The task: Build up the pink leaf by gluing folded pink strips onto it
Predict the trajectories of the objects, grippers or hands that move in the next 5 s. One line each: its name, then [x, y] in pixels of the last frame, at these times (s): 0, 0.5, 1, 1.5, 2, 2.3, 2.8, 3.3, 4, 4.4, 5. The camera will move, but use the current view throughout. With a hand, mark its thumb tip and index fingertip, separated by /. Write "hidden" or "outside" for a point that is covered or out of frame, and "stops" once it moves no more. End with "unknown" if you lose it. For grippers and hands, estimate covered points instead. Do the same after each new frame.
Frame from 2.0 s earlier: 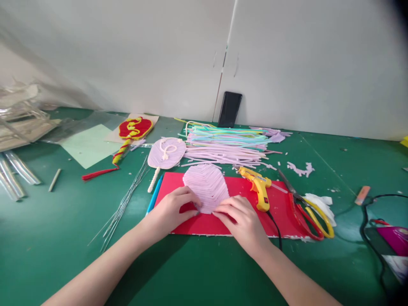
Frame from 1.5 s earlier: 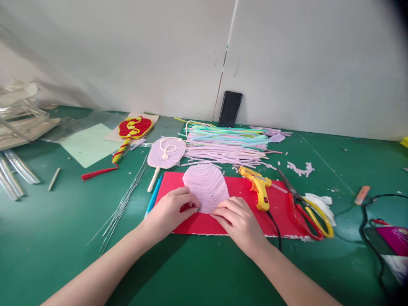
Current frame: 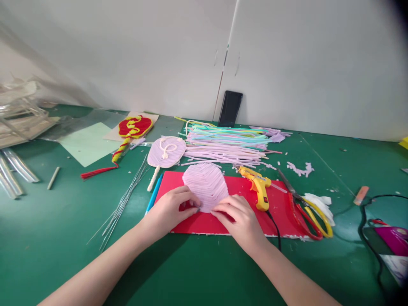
yellow hot glue gun: [258, 183] [258, 183] [258, 183] [258, 183] [258, 183] [258, 183] [258, 183] [258, 182] [306, 183] stops
left hand: [194, 207]/[199, 208] [195, 206]/[199, 209] [194, 206]/[200, 209] [195, 206]/[199, 209] [194, 208]/[199, 210] [193, 210]/[199, 211] [193, 209]/[199, 210] [192, 197]/[193, 203] [191, 196]/[190, 197] [190, 196]/[188, 197] [181, 188]/[184, 180]
right hand: [215, 211]/[213, 212] [213, 212]/[211, 214] [213, 212]/[211, 211] [213, 210]/[211, 210] [215, 210]/[211, 210] [214, 210]/[211, 211] [212, 211]/[212, 213] [253, 191]/[260, 195] [307, 196]/[310, 204] [312, 195]/[315, 201] [247, 189]/[243, 183]

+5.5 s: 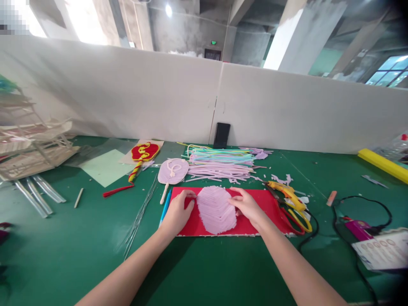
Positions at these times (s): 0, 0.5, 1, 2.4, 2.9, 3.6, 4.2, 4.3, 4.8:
pile of pink pipe cleaners: [219, 172] [219, 172] [219, 172] [219, 172] [223, 168] [227, 169] [233, 162] stops
left hand: [191, 201]/[196, 197] [192, 202]/[193, 190] [191, 196]/[191, 185] [216, 157]/[216, 159] [220, 167]/[219, 168] [217, 166]/[220, 168] [217, 166]/[222, 162] [216, 165]/[225, 157] [217, 154]/[218, 149]
right hand: [229, 198]/[229, 189] [237, 204]/[239, 191] [236, 179]/[232, 187] [235, 180]/[236, 192] stops

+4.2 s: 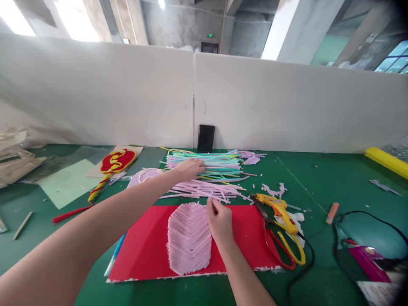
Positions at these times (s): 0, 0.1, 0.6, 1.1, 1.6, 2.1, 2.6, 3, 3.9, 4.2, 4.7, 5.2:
bunch of pastel multicolored pipe cleaners: [204, 164] [204, 164] [206, 160] [205, 157] [204, 157] [203, 151] [202, 150] [202, 151] [203, 160] [204, 161] [205, 163] [204, 156]
left hand: [197, 177]/[204, 172] [197, 176]/[208, 167] [198, 163]/[201, 155] [196, 154]/[195, 152] [194, 150]/[198, 151] [194, 155]/[195, 147] [193, 152]/[194, 149] [196, 153]/[198, 144] [202, 170]/[206, 157] [198, 168]/[205, 158] [195, 172]/[198, 154] [196, 163]/[200, 155]

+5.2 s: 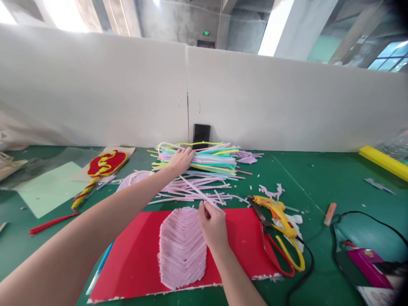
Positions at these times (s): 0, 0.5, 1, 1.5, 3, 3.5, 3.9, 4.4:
left hand: [190, 164]/[195, 156] [195, 165]/[197, 152] [185, 180]/[194, 157] [183, 181]/[194, 159] [190, 170]/[194, 155] [198, 174]/[199, 172] [195, 175]/[196, 175] [193, 169]/[194, 168]

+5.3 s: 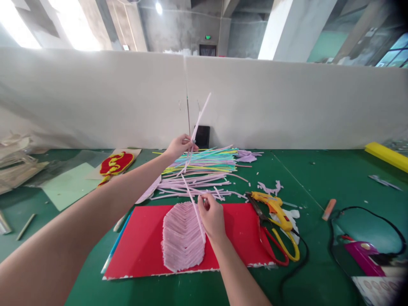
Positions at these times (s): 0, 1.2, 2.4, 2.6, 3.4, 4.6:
single pink pipe cleaner: [195, 134] [191, 161] hidden hidden hidden hidden
left hand: [196, 142]/[191, 142] [190, 168]/[190, 166] [185, 161]/[188, 158] [190, 171]/[193, 171] [194, 170]/[196, 170] [198, 169]/[202, 167]
right hand: [201, 198]/[199, 202] [198, 201]/[194, 201] [201, 200]/[200, 191] stops

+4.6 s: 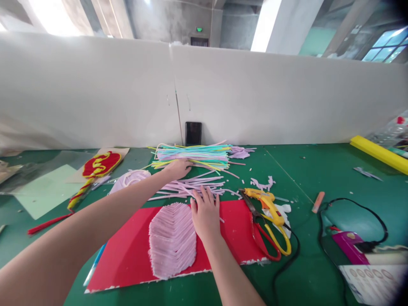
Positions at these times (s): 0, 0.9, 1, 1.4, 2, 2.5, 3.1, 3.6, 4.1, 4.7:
pile of pink pipe cleaners: [188, 186] [193, 185] [193, 186] [186, 187] [183, 190] stops
single pink pipe cleaner: hidden hidden hidden hidden hidden [194, 181] [220, 175] [213, 190] [216, 196] [215, 196]
left hand: [190, 167]/[195, 165] [208, 168]/[215, 170] [202, 168]/[208, 170] [173, 172]/[175, 170] [149, 185]/[160, 183] [153, 193]/[161, 186] [157, 216]/[160, 204] [164, 223]/[168, 210] [164, 224]/[167, 209] [162, 229]/[164, 216]
right hand: [193, 200]/[193, 191] [193, 199]/[193, 190] [193, 199]/[193, 191] [193, 201]/[193, 191] [203, 201]/[201, 202] [225, 181]/[225, 183] [229, 195]/[233, 198] [219, 211]/[220, 213] [221, 213]/[221, 215] [221, 217]/[221, 218]

